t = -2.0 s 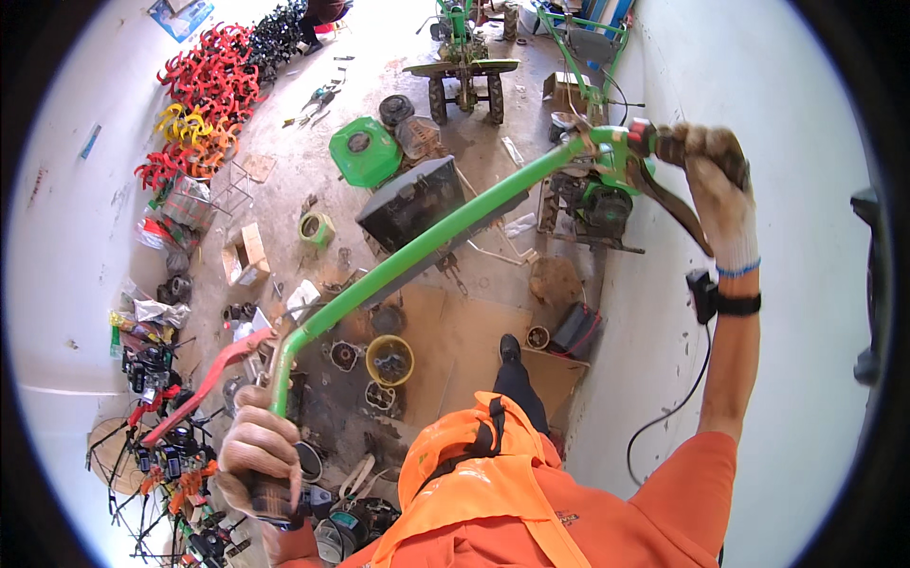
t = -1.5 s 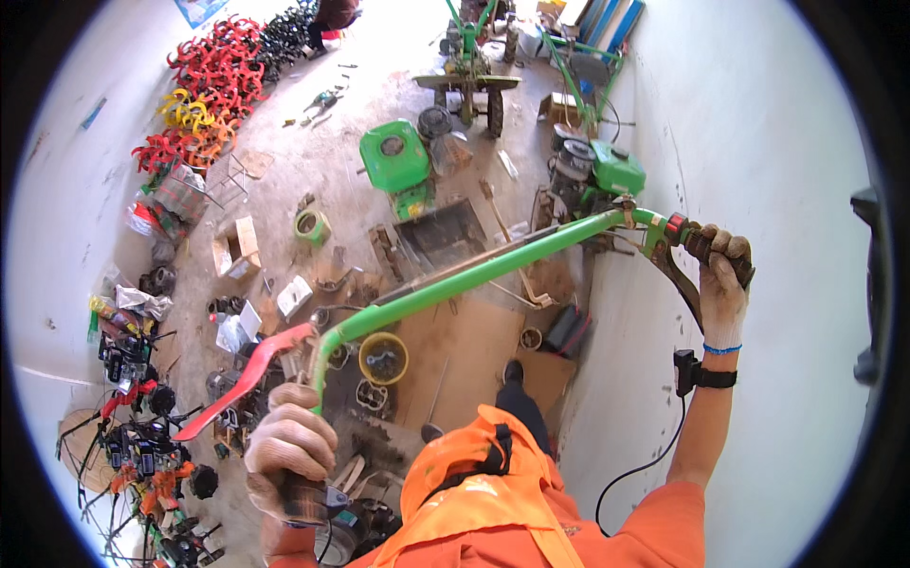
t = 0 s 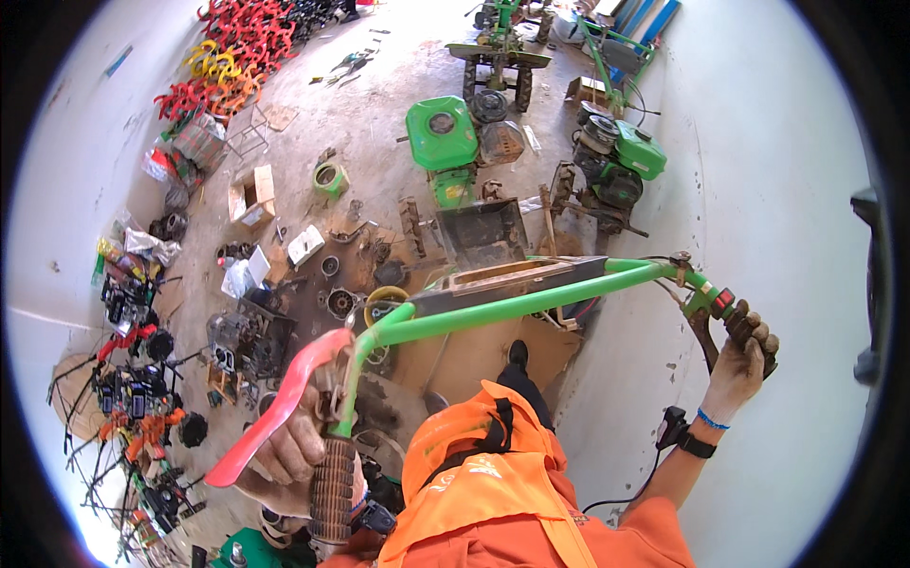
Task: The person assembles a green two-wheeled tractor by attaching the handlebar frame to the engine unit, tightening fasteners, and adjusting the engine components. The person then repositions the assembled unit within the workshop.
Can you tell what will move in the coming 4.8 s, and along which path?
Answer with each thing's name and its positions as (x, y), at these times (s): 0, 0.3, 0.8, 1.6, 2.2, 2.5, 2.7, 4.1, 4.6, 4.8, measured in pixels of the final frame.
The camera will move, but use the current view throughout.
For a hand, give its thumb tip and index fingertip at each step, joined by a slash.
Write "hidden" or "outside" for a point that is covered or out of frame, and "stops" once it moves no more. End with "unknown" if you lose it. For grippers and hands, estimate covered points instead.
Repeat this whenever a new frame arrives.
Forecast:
green tiller with green fuel tank and black toolbox: (472, 227) (474, 207) (478, 201) (425, 159) (474, 147) (482, 162) (486, 180) (473, 267) (481, 272) (489, 269)
left hand: (225, 456)/(283, 475) (243, 485)/(302, 472) (247, 506)/(291, 499) (139, 220)/(150, 232) (166, 179)/(192, 167) (265, 174)/(257, 174) (379, 318)/(350, 327) (468, 549)/(474, 543) (430, 543)/(448, 551) (389, 496)/(407, 501)
right hand: (748, 344)/(760, 342) (767, 288)/(775, 276) (775, 318)/(769, 324) (610, 271)/(636, 276) (733, 119)/(735, 112) (751, 107)/(749, 102) (759, 158)/(761, 152) (514, 447)/(489, 441) (461, 452)/(442, 459) (458, 460)/(441, 456)

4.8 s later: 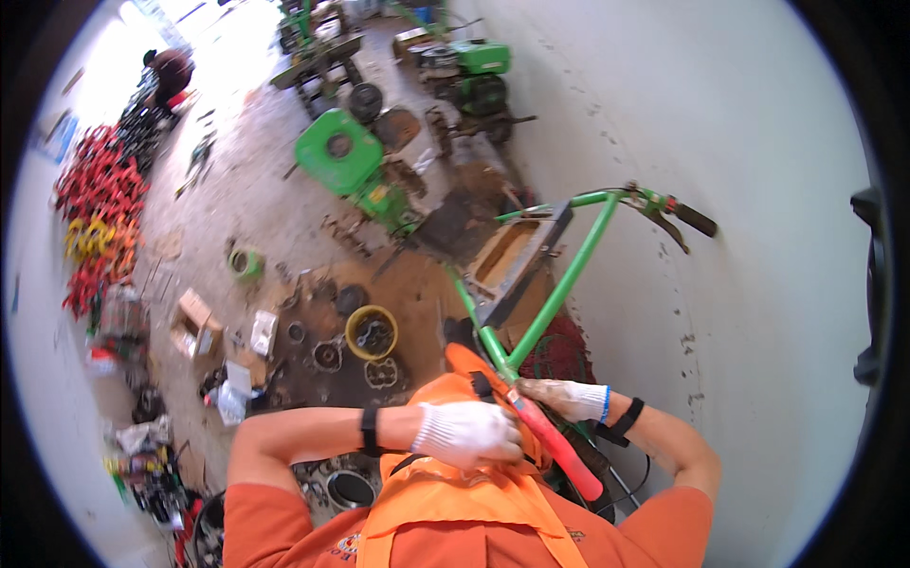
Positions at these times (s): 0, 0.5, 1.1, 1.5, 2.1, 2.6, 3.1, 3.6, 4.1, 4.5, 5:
green tiller with green fuel tank and black toolbox: (424, 220) (426, 214) (428, 214) (435, 217) (422, 230) (425, 234) (392, 195) (392, 195) (392, 195) (394, 205) (393, 215)
left hand: (493, 463)/(512, 454) (441, 316)/(451, 315) (360, 235)/(369, 239) (341, 228)/(348, 232) (317, 204)/(325, 208) (271, 212)/(279, 218) (246, 167)/(253, 175) (254, 157)/(257, 163) (342, 116)/(342, 126) (376, 128)/(368, 139) (375, 143)/(367, 148)
right hand: (523, 387)/(506, 398) (512, 414)/(510, 411) (506, 441)/(500, 444) (498, 441)/(505, 465) (517, 412)/(526, 447) (523, 421)/(531, 437) (394, 332)/(407, 349) (319, 220)/(317, 233) (299, 180)/(308, 197) (305, 170)/(305, 188) (301, 185)/(298, 189)

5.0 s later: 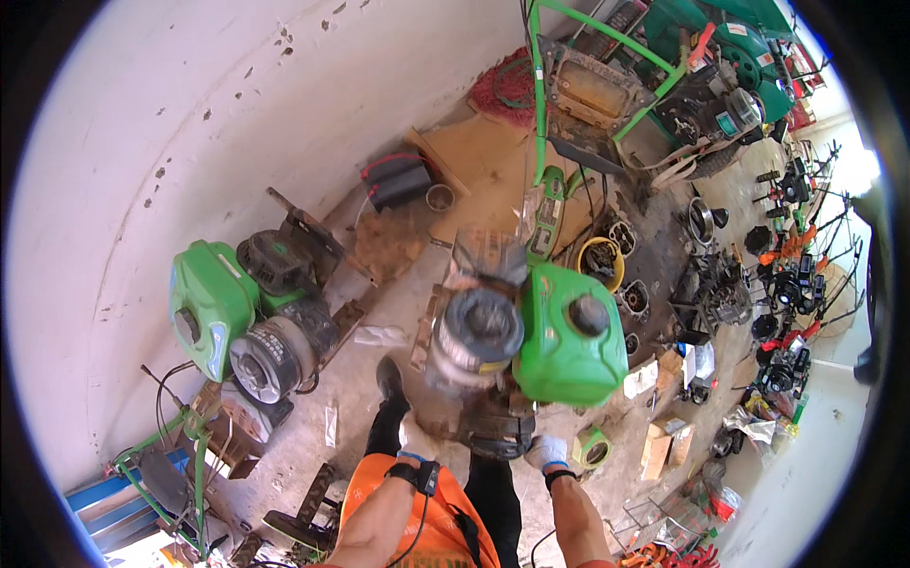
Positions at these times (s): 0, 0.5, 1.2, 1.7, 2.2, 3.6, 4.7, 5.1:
green tiller with green fuel tank and black toolbox: (533, 298) (540, 280) (508, 249) (512, 277) (512, 255) (520, 261) stops
left hand: (411, 407)/(426, 412) (405, 399)/(406, 411) (337, 342)/(342, 364) (368, 376)/(376, 390) (389, 371)/(396, 374) outside outside (457, 532)/(477, 523)
right hand: (527, 449)/(530, 450) (521, 446)/(523, 445) (470, 432)/(473, 433) (475, 443)/(480, 443) (482, 434)/(492, 433) (589, 419)/(591, 408) (630, 396)/(628, 387) (598, 221)/(583, 226)

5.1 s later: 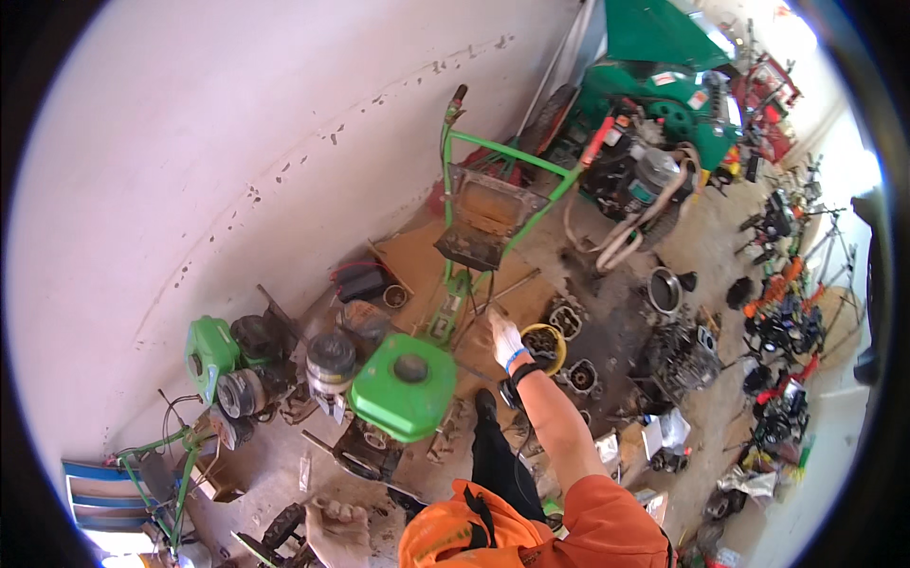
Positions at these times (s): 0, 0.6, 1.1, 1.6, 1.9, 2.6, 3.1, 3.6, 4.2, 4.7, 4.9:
left hand: (304, 503)/(317, 502) (340, 468)/(355, 460) (359, 425)/(364, 425) (323, 534)/(326, 525) outside outside (339, 564)/(344, 558) outside (550, 559)/(557, 551) outside outside
right hand: (491, 312)/(485, 317) (486, 212)/(498, 203) (489, 247)/(496, 229) (549, 366)/(551, 355) (519, 410)/(517, 396) (506, 457)/(503, 450) (412, 500)/(404, 490) (440, 423)/(441, 419) (409, 514)/(409, 506) (376, 558)/(384, 551) outside

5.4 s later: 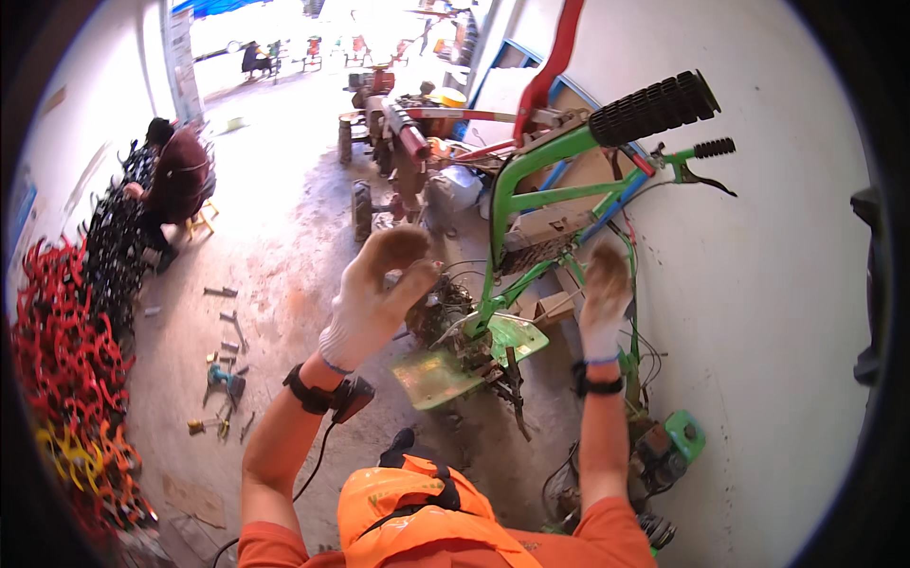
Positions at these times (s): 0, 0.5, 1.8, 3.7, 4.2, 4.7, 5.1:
green tiller with fenders and grey toolbox: (476, 329) (492, 319) (486, 326) (486, 354) (505, 356) (511, 358) (512, 360)
left hand: (426, 270)/(420, 237) (611, 163)/(588, 114) (545, 115)/(533, 105) unknown
right hand: (604, 272)/(602, 251) (675, 230)/(691, 222) (690, 184)/(689, 184) (716, 210)/(729, 211) (720, 213)/(732, 215) (734, 234)/(745, 229) (740, 250)/(748, 244)

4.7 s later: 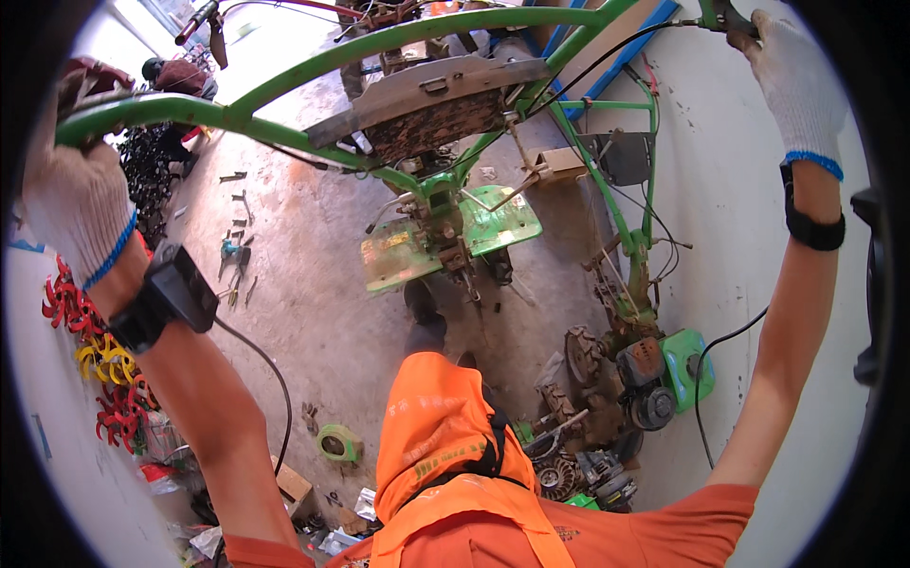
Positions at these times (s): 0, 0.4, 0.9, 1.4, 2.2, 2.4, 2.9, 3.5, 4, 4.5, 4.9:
green tiller with fenders and grey toolbox: (441, 206) (454, 218) (532, 375) (463, 362) (433, 411) (523, 455) (650, 482) outside outside (244, 528) (284, 424)
left hand: (81, 119)/(71, 85) (75, 185)/(51, 168) unknown
right hand: (746, 29)/(768, 26) (772, 71)/(789, 72) (820, 223)/(840, 213) (816, 295)/(838, 290) (794, 363)/(818, 357) (797, 344)/(816, 339) (790, 306)/(807, 301) unknown

